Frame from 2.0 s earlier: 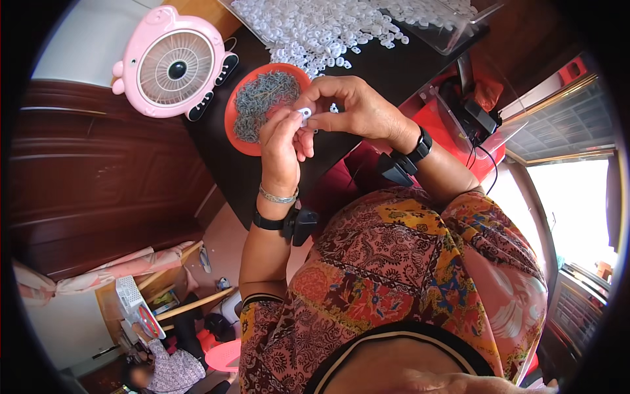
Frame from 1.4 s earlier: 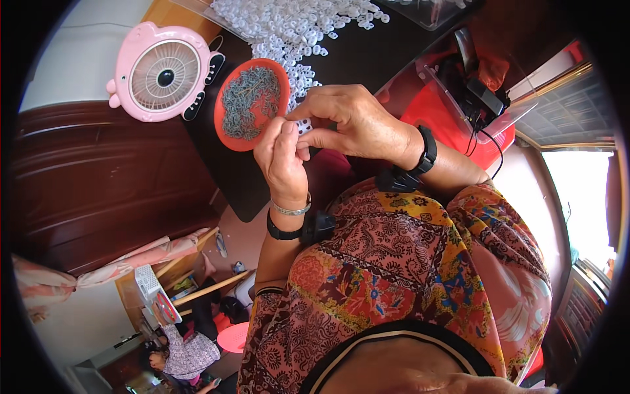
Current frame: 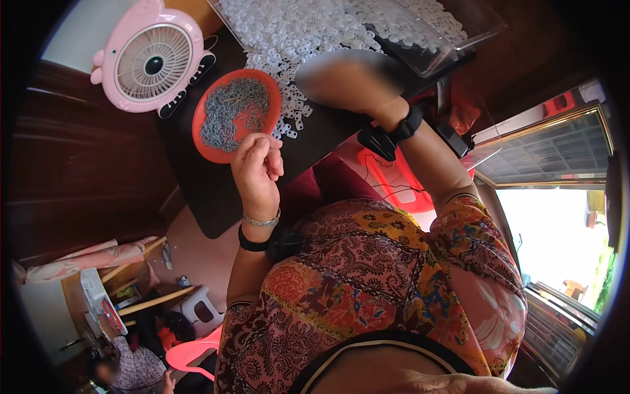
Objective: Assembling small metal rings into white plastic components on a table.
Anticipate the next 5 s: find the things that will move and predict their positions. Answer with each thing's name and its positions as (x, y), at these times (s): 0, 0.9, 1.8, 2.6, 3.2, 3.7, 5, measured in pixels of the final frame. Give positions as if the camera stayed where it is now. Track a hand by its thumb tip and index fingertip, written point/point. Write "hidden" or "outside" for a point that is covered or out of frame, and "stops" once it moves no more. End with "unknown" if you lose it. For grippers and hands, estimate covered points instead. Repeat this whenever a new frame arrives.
white plastic cord lock insert: hidden hidden (257, 164) (252, 175) (254, 173) (246, 170) (244, 167)
left hand: (261, 138)/(276, 146) (273, 142)/(288, 147) (257, 167)/(271, 173) (252, 175)/(261, 180) (248, 168)/(257, 179) (244, 170)/(252, 177) (241, 168)/(250, 173)
right hand: (315, 92)/(313, 85) (290, 119)/(293, 116) (266, 162)/(263, 158) (265, 174)/(257, 170) (252, 125)/(254, 121) (254, 124)/(254, 120) (244, 110)/(241, 108)

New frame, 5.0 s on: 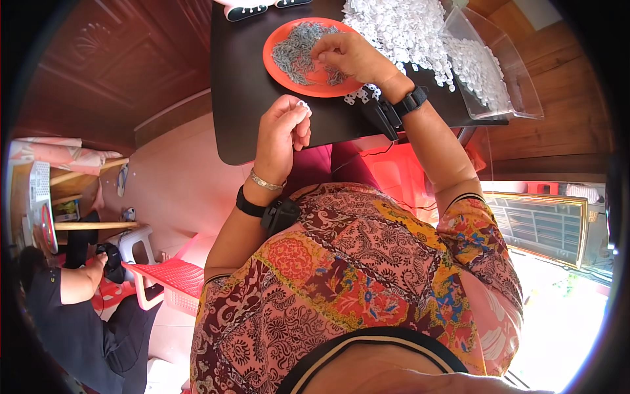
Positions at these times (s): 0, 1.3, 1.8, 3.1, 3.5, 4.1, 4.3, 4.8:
white plastic cord lock insert: (304, 107) (319, 104) (322, 108) (328, 118) stops
small metal spring: (315, 61) (324, 102) hidden (333, 111) stops
left hand: (301, 106)/(306, 116) (321, 105)/(322, 115) (325, 109)/(327, 120) (326, 114)/(326, 127) stops
right hand: (320, 58)/(316, 55) (330, 99)/(329, 104) (329, 102)/(330, 108) (395, 65)/(395, 59) (396, 64)/(393, 59) (391, 65)/(388, 59) (391, 65)/(385, 57) (390, 64)/(392, 60)

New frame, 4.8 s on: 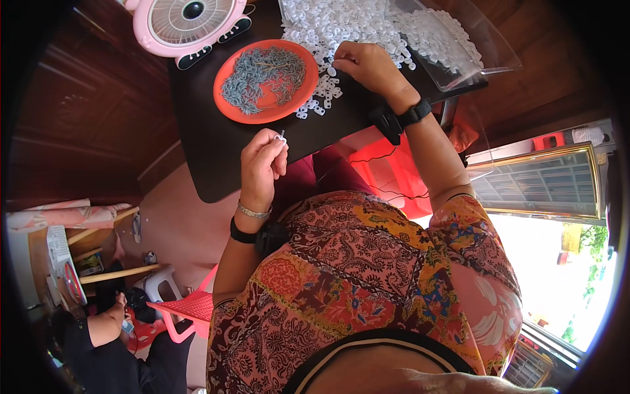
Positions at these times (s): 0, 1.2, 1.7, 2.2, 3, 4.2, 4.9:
white plastic cord lock housing: (334, 62) (285, 127) (284, 132) (280, 135) (287, 138) (290, 147) (292, 147)
right hand: (337, 64)/(339, 59) (297, 127)/(288, 122) (296, 136)/(288, 126) (287, 152)/(285, 134) (291, 151)/(292, 132) (290, 155)/(288, 145) (291, 160)/(292, 141)

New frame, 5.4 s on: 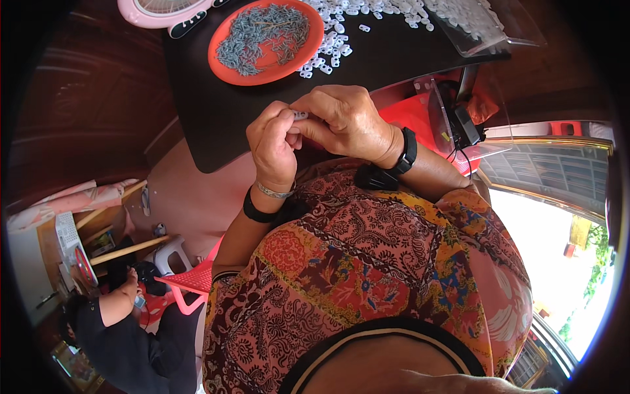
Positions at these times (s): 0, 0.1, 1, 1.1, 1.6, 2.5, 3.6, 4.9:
left hand: (283, 109)/(297, 123) (284, 110)/(298, 124) (279, 107)/(291, 124) (279, 111)/(294, 122) (281, 105)/(291, 122) (270, 102)/(285, 114) (277, 102)/(291, 114) (280, 102)/(294, 114)
right hand: (296, 127)/(298, 110) (296, 129)/(298, 112) (295, 125)/(292, 106) (294, 126)/(291, 108) (297, 126)/(294, 104) (321, 30)/(318, 24) (289, 52)/(287, 45) (367, 28)/(369, 22)

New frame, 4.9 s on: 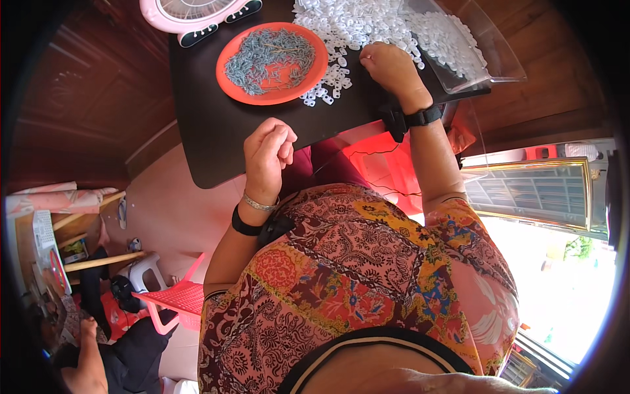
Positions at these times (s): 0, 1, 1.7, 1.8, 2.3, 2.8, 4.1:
white plastic cord lock insert: (367, 58) (275, 129) (276, 128) (276, 130) (281, 131) (282, 134) (290, 137)
small metal spring: hidden hidden hidden (271, 75) (282, 125) (285, 131) (294, 130)
left hand: (280, 126)/(292, 139) (270, 128)/(277, 139) (272, 127)/(278, 139) (272, 129)/(278, 140) (277, 131)/(283, 141) (282, 134)/(285, 145) (288, 137)/(288, 151)
right hand: (362, 62)/(363, 57) (291, 96)/(282, 94) (278, 76)/(275, 72) (277, 76)/(277, 74) (285, 117)/(284, 122) (288, 126)/(290, 128) (339, 59)/(348, 58)

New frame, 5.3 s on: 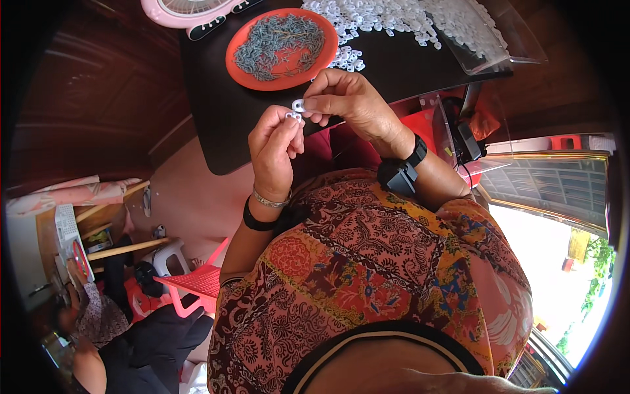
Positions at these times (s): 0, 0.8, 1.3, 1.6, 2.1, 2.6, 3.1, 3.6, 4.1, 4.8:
white plastic cord lock insert: (293, 117) (297, 120) (296, 118) (297, 118) (303, 122) (304, 126) hidden hidden hidden hidden
white plastic cord lock housing: (299, 105) (296, 110) (297, 110) (297, 110) (301, 114) (304, 120) (305, 123) hidden hidden hidden
right hand: (309, 101)/(305, 101) (307, 110)/(300, 102) (305, 121)/(297, 109) (305, 124)/(299, 106) (301, 131)/(297, 108) (303, 134)/(297, 113) (304, 136)/(302, 122) (335, 80)/(335, 64) (388, 20)/(388, 13) (358, 47)/(358, 43)

